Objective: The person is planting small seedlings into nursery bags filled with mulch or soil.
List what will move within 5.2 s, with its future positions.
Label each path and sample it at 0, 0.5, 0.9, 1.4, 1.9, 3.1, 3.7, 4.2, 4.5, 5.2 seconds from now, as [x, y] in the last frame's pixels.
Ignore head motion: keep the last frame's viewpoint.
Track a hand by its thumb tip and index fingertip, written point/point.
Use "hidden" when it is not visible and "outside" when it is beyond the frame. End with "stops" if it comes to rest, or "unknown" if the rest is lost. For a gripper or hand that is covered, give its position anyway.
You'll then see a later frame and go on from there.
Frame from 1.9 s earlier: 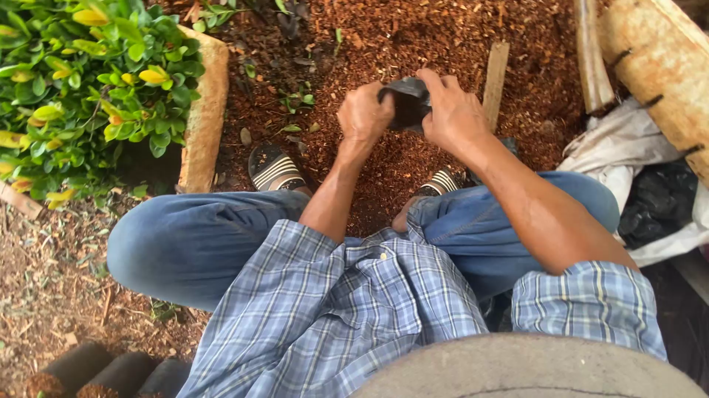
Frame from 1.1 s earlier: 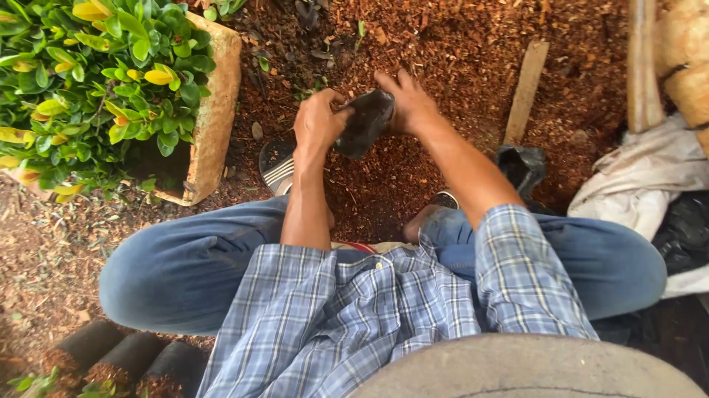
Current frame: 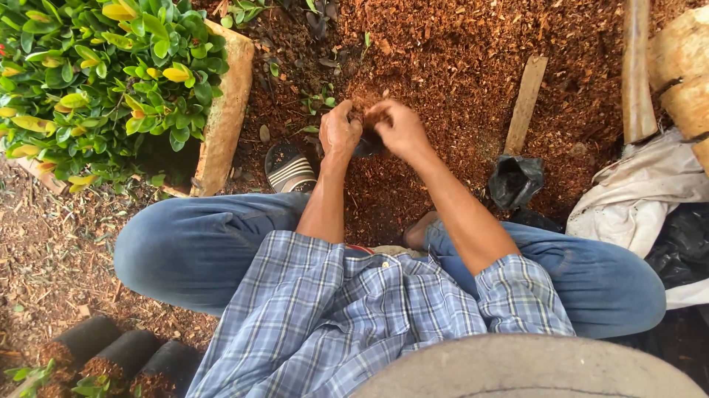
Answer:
black plastic nursery bag: [369, 135] [381, 135] [378, 138] [368, 141] [385, 135] [357, 143] [371, 141] [364, 142] [365, 148] [367, 149]
left hand: [353, 123]/[350, 109] [369, 129]/[365, 111] [370, 127]/[362, 111] [357, 120]/[354, 117] [365, 128]/[369, 106] [346, 121]/[351, 112] [359, 123]/[358, 114] [352, 117]/[355, 113] [354, 133]/[353, 118] [369, 127]/[373, 116]
right hand: [383, 121]/[374, 105] [424, 135]/[445, 98] [408, 145]/[420, 120] [379, 138]/[373, 130] [416, 43]/[395, 11] [377, 150]/[370, 148] [402, 155]/[390, 129] [376, 144]/[366, 130] [384, 145]/[382, 147] [385, 135]/[385, 108]

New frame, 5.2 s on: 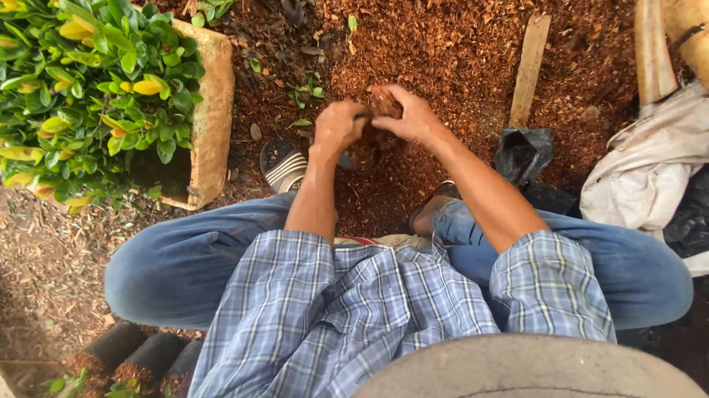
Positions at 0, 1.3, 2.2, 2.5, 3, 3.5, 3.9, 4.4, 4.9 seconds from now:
black plastic nursery bag: [364, 144] [369, 146] [377, 136] [375, 142] [382, 138] [379, 131] [381, 135] [373, 135] [390, 138]
left hand: [365, 120]/[369, 109] [357, 124]/[362, 120] [372, 122]/[377, 112] [371, 117]/[376, 112] [370, 124]/[372, 108] [373, 118]/[370, 104] [373, 126]/[368, 116] [358, 115]/[358, 113] [381, 139]/[382, 136]
right hand: [381, 128]/[381, 99] [376, 131]/[374, 112] [422, 141]/[403, 121] [387, 135]/[386, 109] [409, 138]/[388, 117] [394, 164]/[393, 157] [394, 155]/[391, 151] [393, 121]/[393, 114] [400, 120]/[397, 114]

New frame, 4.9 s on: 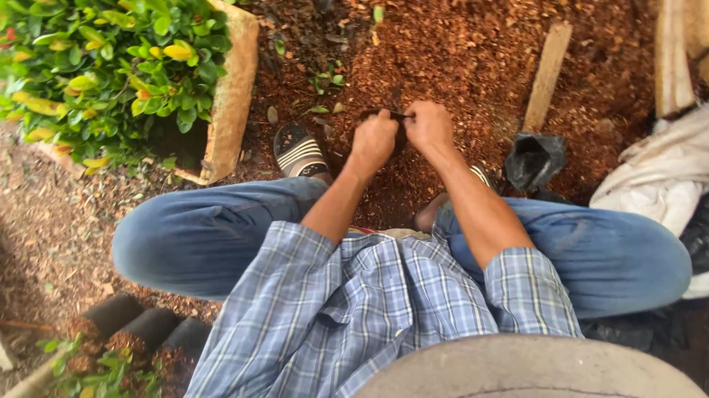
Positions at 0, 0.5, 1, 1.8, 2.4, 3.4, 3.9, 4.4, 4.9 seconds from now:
black plastic nursery bag: [397, 135] [374, 166] stops
green seedling with red flower: hidden outside outside outside outside [345, 3] [342, 16] [345, 20] [349, 21]
left hand: [387, 135]/[388, 132] [340, 60]/[341, 51] [311, 23]/[303, 24] [310, 22]/[304, 23] [333, 25]/[331, 27] [328, 62]/[323, 58] [334, 67]/[327, 65] [334, 71]/[330, 60] [337, 77]/[334, 67]
right hand: [407, 118]/[405, 111] [390, 120]/[390, 114] [348, 75]/[349, 58] [332, 22]/[336, 16] [360, 44]/[360, 31] [359, 74]/[356, 61] [354, 77]/[352, 74] [352, 75]/[357, 83] [359, 83]/[365, 80]

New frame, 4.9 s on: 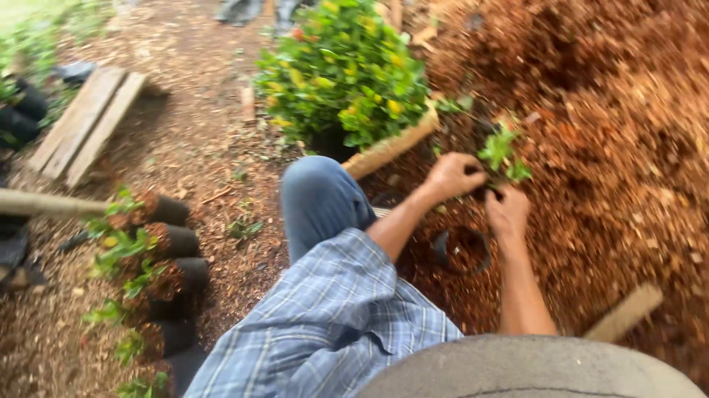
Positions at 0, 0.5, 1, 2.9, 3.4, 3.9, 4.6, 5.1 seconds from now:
green seedling with red flower: [501, 155] [493, 149] [501, 151] [495, 179] [487, 189] [486, 180] [477, 215] [470, 207]
left hand: [482, 176]/[481, 170] [478, 173]/[474, 168] [480, 173]/[479, 165] [490, 197]/[491, 185] [480, 208]/[483, 200] [482, 199]/[479, 191] [473, 228]/[480, 217] [466, 221]/[470, 210]
right hand: [489, 190]/[491, 192] [487, 181]/[483, 175] [485, 179]/[485, 174] [557, 189]/[559, 198] [515, 252]/[522, 227] [468, 233]/[471, 243] [506, 258]/[509, 235] [498, 211]/[518, 203]

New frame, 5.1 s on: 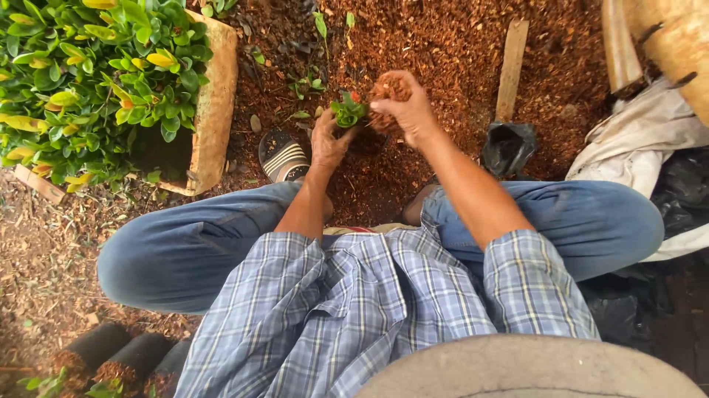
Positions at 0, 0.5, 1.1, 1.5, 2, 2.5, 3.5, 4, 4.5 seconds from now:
green seedling with red flower: [349, 112] [352, 120] [352, 127] [352, 124] [353, 152] [351, 149] [357, 169] [358, 167] [356, 131]
left hand: [356, 129]/[352, 115] [354, 137]/[355, 114] [357, 146]/[343, 110] [353, 145]/[349, 114] [342, 135]/[335, 118] [342, 136]/[337, 116] [349, 126]/[350, 120] [344, 168]/[365, 118] [364, 142]/[353, 106]
right hand: [373, 105]/[386, 78] [390, 122]/[373, 108] [402, 152]/[393, 127] [374, 146]/[377, 119] [384, 138]/[373, 110] [384, 121]/[378, 111] [383, 136]/[369, 129] [427, 102]/[449, 57] [394, 132]/[400, 106]

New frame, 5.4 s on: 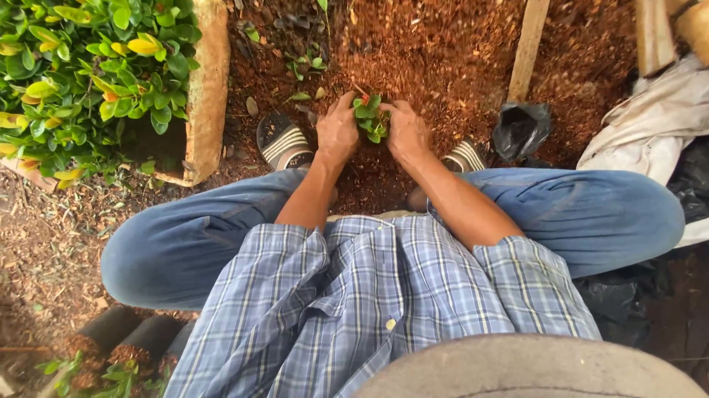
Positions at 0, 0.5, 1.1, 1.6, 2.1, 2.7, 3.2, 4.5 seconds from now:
green seedling with red flower: [369, 117] [360, 112] [362, 112] [369, 119] [375, 134] [380, 138] [368, 123] [377, 134]
left hand: [357, 118]/[364, 101] [356, 125]/[355, 109] [340, 109]/[337, 86] [348, 105]/[353, 99] [358, 106]/[357, 94] [356, 137]/[370, 97] [370, 132]/[371, 106] [353, 118]/[351, 110]
right hand: [399, 123]/[382, 105] [392, 113]/[386, 93] [383, 110]/[385, 75] [395, 126]/[370, 106] [397, 116]/[378, 104] [400, 106]/[383, 90] [402, 117]/[402, 99] [397, 131]/[391, 113]

